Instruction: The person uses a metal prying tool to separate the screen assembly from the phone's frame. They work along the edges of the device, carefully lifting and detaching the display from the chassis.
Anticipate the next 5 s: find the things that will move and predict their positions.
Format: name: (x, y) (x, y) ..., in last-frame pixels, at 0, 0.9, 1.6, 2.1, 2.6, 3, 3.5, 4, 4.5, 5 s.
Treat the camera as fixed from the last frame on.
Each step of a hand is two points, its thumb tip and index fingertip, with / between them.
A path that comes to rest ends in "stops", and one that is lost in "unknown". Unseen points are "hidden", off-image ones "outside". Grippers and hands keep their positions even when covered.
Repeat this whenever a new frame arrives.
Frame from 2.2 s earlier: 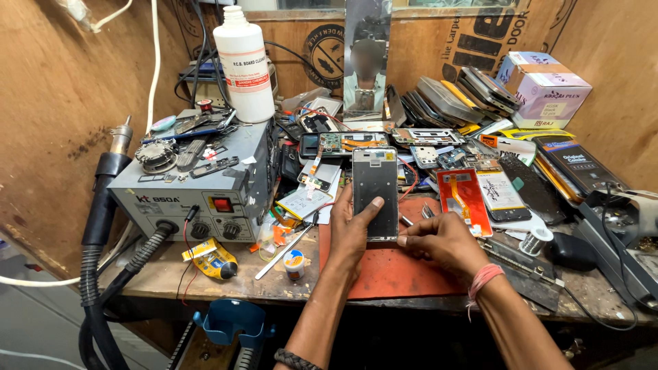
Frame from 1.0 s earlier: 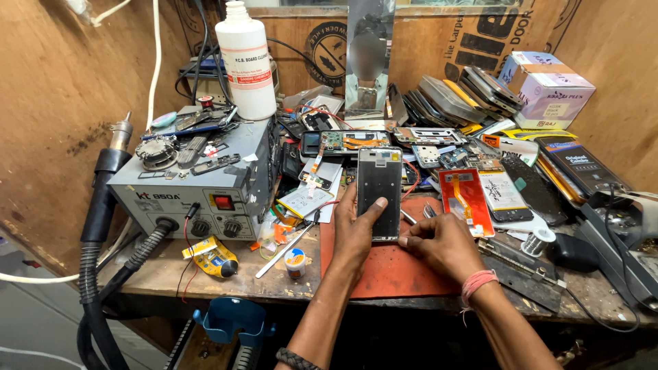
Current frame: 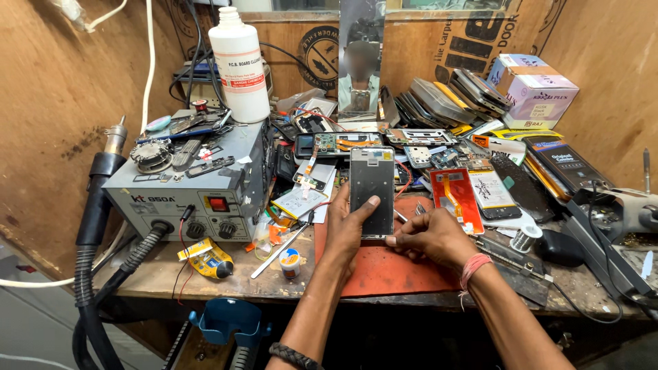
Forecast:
left hand: (378, 199)/(372, 181) (377, 198)/(367, 179) (369, 194)/(358, 175) (370, 194)/(361, 177) (371, 194)/(362, 177) (376, 195)/(369, 180) (374, 194)/(365, 178) (382, 207)/(386, 207) (388, 208)/(387, 207) (388, 210)/(386, 208)
right hand: (389, 242)/(397, 246) (394, 240)/(399, 238) (388, 239)/(392, 238) (389, 235)/(394, 234) (389, 237)/(393, 234) (385, 239)/(389, 236) (381, 239)/(386, 237) (391, 234)/(395, 233) (404, 224)/(407, 224) (404, 225)/(408, 224)

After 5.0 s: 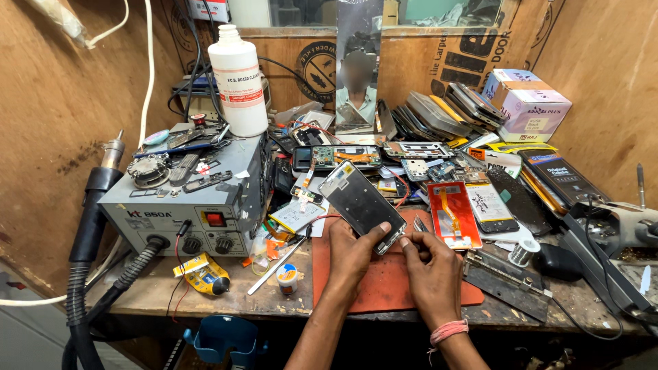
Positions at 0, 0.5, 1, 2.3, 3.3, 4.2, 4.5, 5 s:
right hand: (404, 239)/(407, 238) (399, 246)/(403, 243) (401, 245)/(404, 241) (404, 245)/(406, 240) (408, 241)/(410, 237) (399, 249)/(400, 242) (394, 255)/(396, 249) (398, 246)/(401, 240)

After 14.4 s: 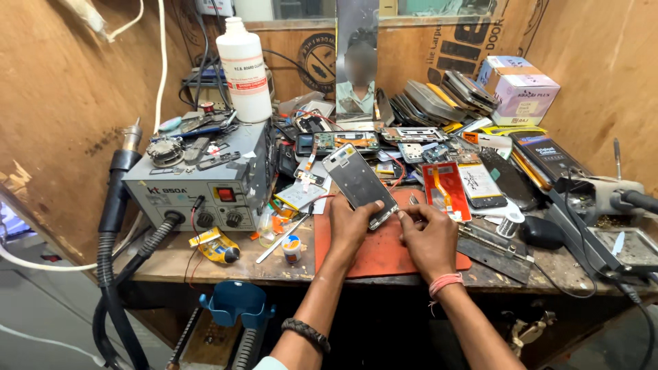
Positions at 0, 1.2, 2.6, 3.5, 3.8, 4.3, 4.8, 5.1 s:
right hand: (401, 213)/(402, 213) (390, 219)/(393, 213) (385, 224)/(387, 219) stops

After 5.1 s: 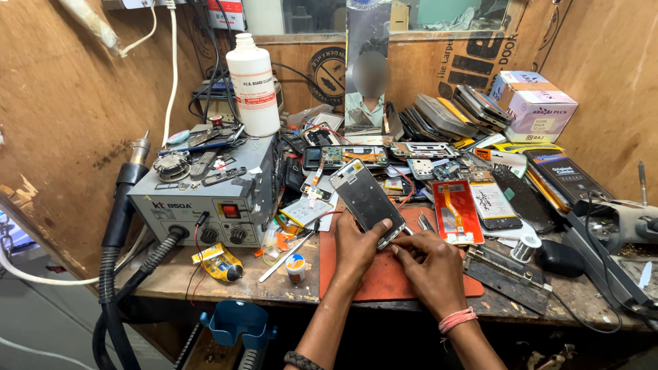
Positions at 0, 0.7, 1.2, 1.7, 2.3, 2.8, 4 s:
phone frame with dark screen panel: (366, 202) (353, 198) (346, 200) (353, 200) (369, 204) (367, 203) (364, 205)
slim metal prying tool: (409, 231) (409, 231) (403, 229) (430, 197) (440, 228) (428, 230) (421, 238)
left hand: (388, 222)/(382, 214) (377, 215)/(371, 211) (370, 210)/(365, 207) (374, 209)/(371, 208) (386, 217)/(380, 212) stops
right hand: (396, 249)/(396, 241) (424, 231)/(425, 223) (413, 238)/(415, 228) (421, 217)/(417, 218) (414, 228)/(414, 224) (405, 234)/(405, 229) (397, 244)/(394, 236)

